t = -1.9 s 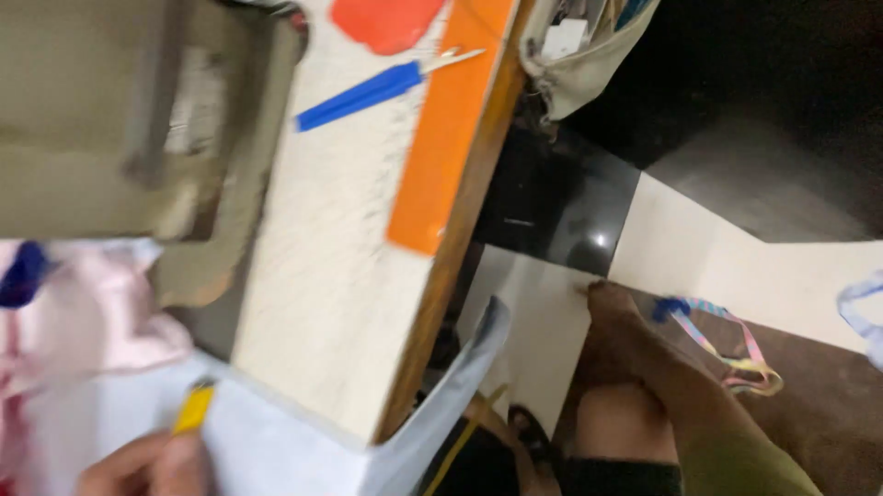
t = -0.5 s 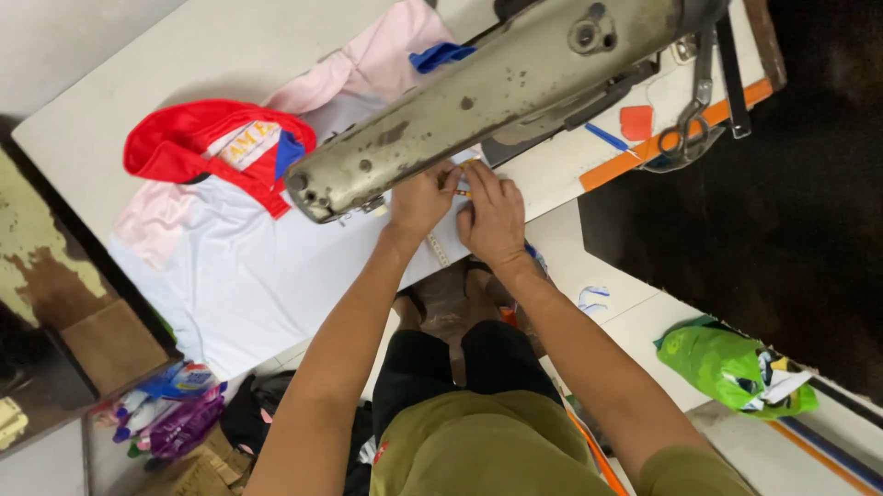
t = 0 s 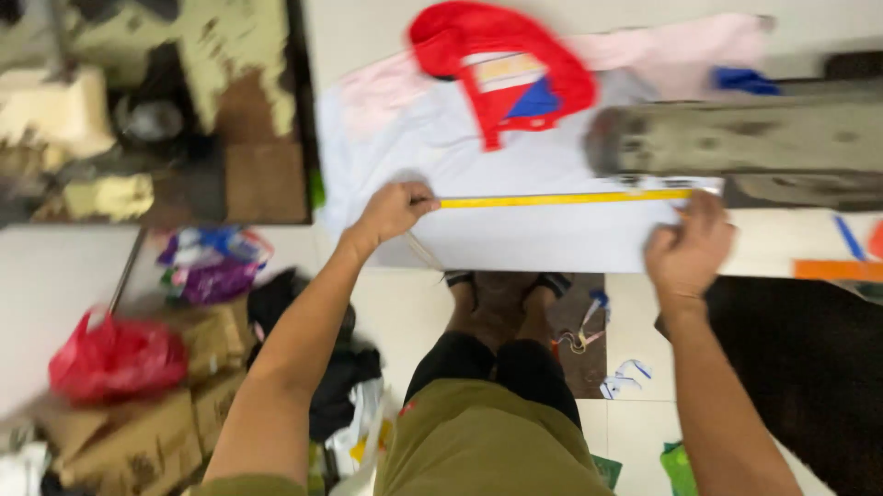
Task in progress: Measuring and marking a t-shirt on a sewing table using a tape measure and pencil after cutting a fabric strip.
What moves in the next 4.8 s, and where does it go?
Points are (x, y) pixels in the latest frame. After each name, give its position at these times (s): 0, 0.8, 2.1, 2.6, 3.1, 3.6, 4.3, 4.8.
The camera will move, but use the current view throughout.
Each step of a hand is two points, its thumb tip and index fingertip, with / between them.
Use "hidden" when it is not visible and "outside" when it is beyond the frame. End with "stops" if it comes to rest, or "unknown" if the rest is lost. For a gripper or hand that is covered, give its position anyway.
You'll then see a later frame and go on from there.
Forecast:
yellow tape measure: (559, 200) (479, 223) (501, 201) (497, 202) (508, 199) (502, 200) (528, 216) (538, 210)
white t-shirt with red collar: (510, 186) (510, 186) (510, 186) (510, 186) (502, 166) (489, 167) (504, 186) (504, 186)
yellow-orange pencil: (668, 216) (659, 215) (705, 193) (700, 191) (701, 193) (703, 190) (711, 202) (714, 206)
left hand: (438, 204)/(434, 204) (322, 231)/(312, 225) (335, 201)/(322, 197) (340, 224)/(329, 206) (345, 206)/(335, 219) (329, 194)/(321, 209) (392, 238)/(385, 229) (382, 234)/(376, 232)
right hand: (671, 228)/(693, 189) (652, 232)/(660, 192) (696, 213)/(709, 191) (691, 212)/(706, 180) (692, 211)/(707, 182) (690, 212)/(708, 182) (711, 214)/(727, 181) (710, 223)/(729, 186)

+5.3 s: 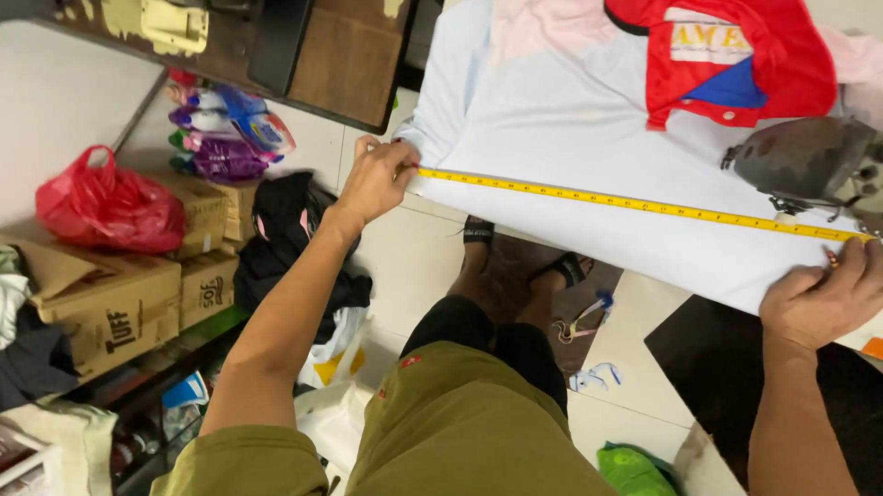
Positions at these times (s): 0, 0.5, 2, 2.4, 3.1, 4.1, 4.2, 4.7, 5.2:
yellow tape measure: (628, 204) (610, 202) (618, 200) (612, 148) (626, 180) (618, 178) (602, 178) (608, 178) (601, 173)
white t-shirt with red collar: (614, 165) (614, 165) (617, 158) (615, 137) stops
yellow-orange pencil: (832, 258) (823, 256) (827, 253) (820, 243) (822, 248) (814, 248) stops
left hand: (409, 172)/(413, 169) (411, 174)/(422, 174) (429, 159)/(414, 157) (438, 78)/(426, 74) (477, 161)/(471, 135) (461, 163)/(447, 136) (438, 166)/(425, 139) (440, 162)/(411, 136) (430, 159)/(423, 143)
right hand: (823, 272)/(844, 245) (814, 265)/(838, 238) (812, 269)/(842, 236) (808, 260)/(835, 238) (814, 264)/(850, 237) (797, 266)/(842, 238) (796, 268)/(835, 242) (805, 261)/(831, 228) (801, 259)/(830, 227)

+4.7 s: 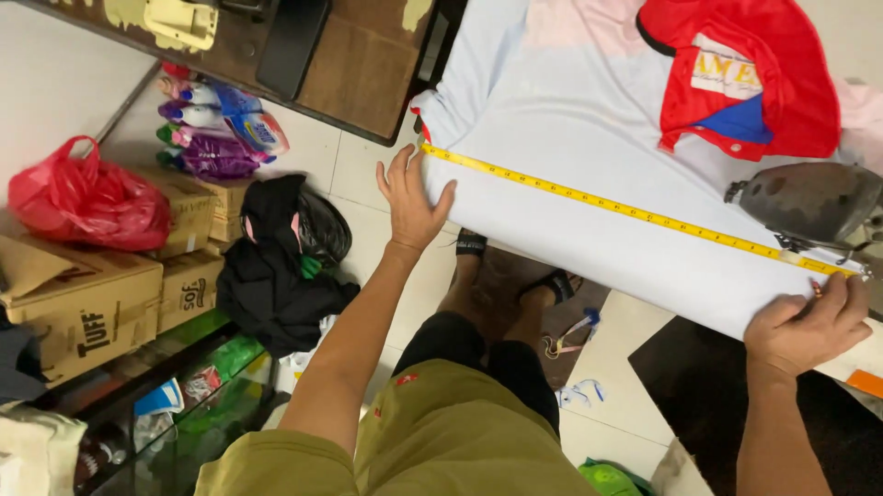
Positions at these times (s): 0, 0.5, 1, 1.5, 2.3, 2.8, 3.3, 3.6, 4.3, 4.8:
yellow tape measure: (621, 209) (614, 204) (621, 205) (621, 206) (613, 164) (628, 200) (630, 186) (619, 180) (611, 175) (617, 173)
yellow-orange pencil: (817, 289) (815, 285) (815, 284) (814, 285) (781, 279) (882, 344) (867, 314) (856, 310) (854, 315) (835, 304)
left hand: (452, 182)/(423, 154) (442, 179)/(435, 161) (435, 174)/(421, 156) (434, 172)/(426, 148) (537, 135)/(545, 115) (775, 264)/(775, 253) (798, 247)/(794, 239) (798, 243)/(795, 235) (785, 240)/(786, 232) (783, 246)/(786, 238)
right hand: (806, 302)/(833, 272) (802, 300)/(831, 270) (804, 301)/(835, 269) (803, 299)/(830, 266) (766, 289)/(809, 269) outside/(870, 308) (850, 289)/(860, 286) (843, 286)/(846, 286) (842, 292)/(843, 289) (824, 288)/(821, 286)

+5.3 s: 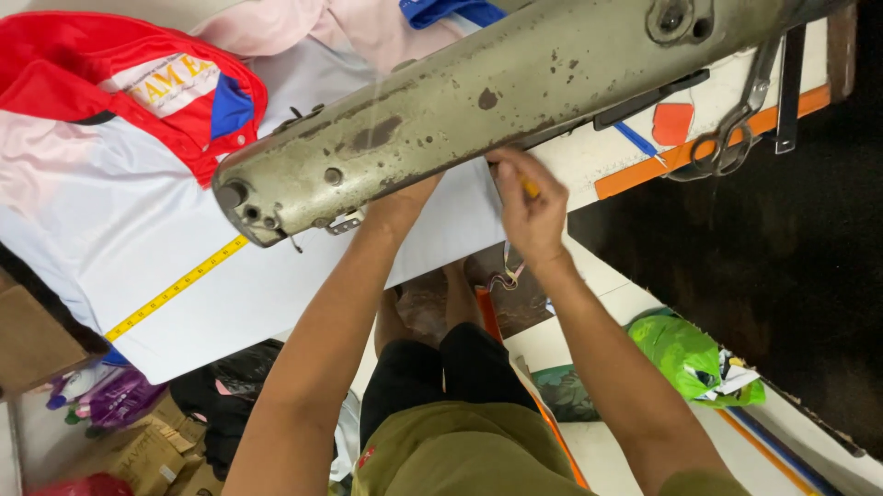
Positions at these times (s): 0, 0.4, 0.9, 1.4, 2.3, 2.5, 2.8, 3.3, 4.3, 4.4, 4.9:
yellow tape measure: (207, 266) (137, 262) outside (32, 338) (296, 294) (302, 297) (292, 298) (330, 265) (288, 280) (288, 280) (263, 300)
white t-shirt with red collar: (193, 227) (193, 227) (179, 177) (208, 192) stops
yellow-orange pencil: (530, 187) (475, 204) (428, 21) (507, 246) (533, 236) (521, 224) (517, 204) (506, 222) (501, 223) (502, 222) (500, 256)
left hand: (456, 145)/(451, 134) (204, 289)/(211, 289) (25, 158)/(50, 164) (140, 330)/(137, 334) (499, 167)/(488, 170) (500, 170)/(486, 173) (494, 177)/(480, 175) (171, 340)/(174, 337) (115, 358)/(119, 359) (115, 358)/(119, 357) (112, 360)/(113, 364)
right hand: (503, 167)/(490, 156) (461, 176)/(461, 161) (428, 71)/(428, 18) (476, 258)/(487, 232) (517, 241)/(508, 218) (510, 237)/(500, 212) (503, 238)/(498, 213) (500, 240)/(491, 219) (500, 243)/(491, 214) (501, 242)/(491, 213) (486, 252)/(479, 224)

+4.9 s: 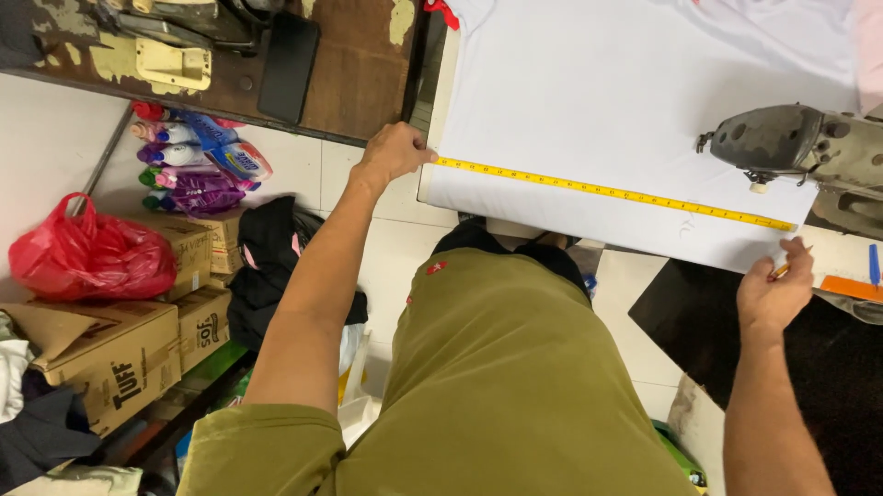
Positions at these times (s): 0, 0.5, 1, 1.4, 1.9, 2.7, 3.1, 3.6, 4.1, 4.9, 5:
yellow tape measure: (607, 192) (613, 189) (589, 187) (632, 193) (667, 187) (667, 187) (656, 190) (540, 139) (436, 156) stops
yellow-orange pencil: (781, 271) (698, 355) (776, 333) (805, 254) (826, 252) (845, 246) (858, 262) (782, 277) (531, 208) (465, 178) (463, 175)
left hand: (437, 156)/(424, 160) (438, 154)/(424, 158) (435, 153)/(416, 150) (432, 153)/(432, 143) (781, 216)/(782, 213) (789, 218)/(793, 209) (791, 217)/(792, 212) (555, 219)/(556, 209) (433, 153)/(430, 151) stops
right hand: (771, 263)/(781, 242) (691, 340)/(703, 327) (767, 322)/(779, 306) (796, 255)/(806, 235) (817, 245)/(819, 225) (831, 229)/(831, 224) (844, 247)/(835, 250) (777, 258)/(778, 246) (520, 189)/(512, 178) (452, 160)/(443, 152) (451, 164)/(447, 157)

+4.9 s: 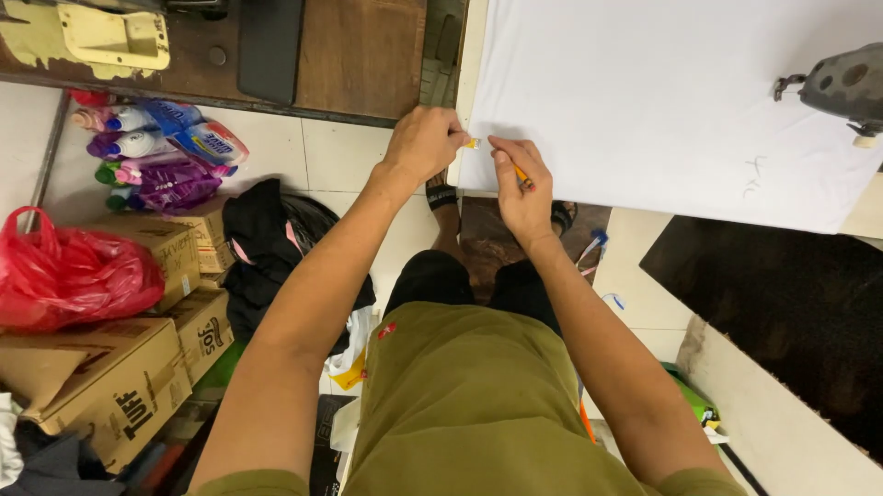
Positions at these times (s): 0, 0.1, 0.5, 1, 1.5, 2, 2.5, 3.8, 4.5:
yellow tape measure: (472, 143) (472, 143) (472, 141) (443, 165) (477, 156) (508, 119) (546, 74) outside hidden
white t-shirt with red collar: (655, 96) (655, 96) (655, 96) (655, 96) (705, 62) (685, 96) (686, 71) (719, 53) (739, 67)
yellow-orange pencil: (519, 171) (513, 165) (506, 159) (737, 218) (877, 196) hidden hidden hidden outside
left hand: (463, 138)/(459, 140) (463, 137)/(458, 140) (464, 134)/(456, 142) (463, 157)/(449, 145) (487, 145)/(484, 144) (503, 13)/(474, 17) (641, 98)/(635, 84) outside (511, 150)/(494, 109)
right hand: (503, 151)/(490, 140) (498, 153)/(492, 145) (489, 151)/(487, 145) (731, 204)/(721, 195) (872, 180)/(874, 185) (856, 157)/(863, 163) (787, 133)/(785, 148) outside outside

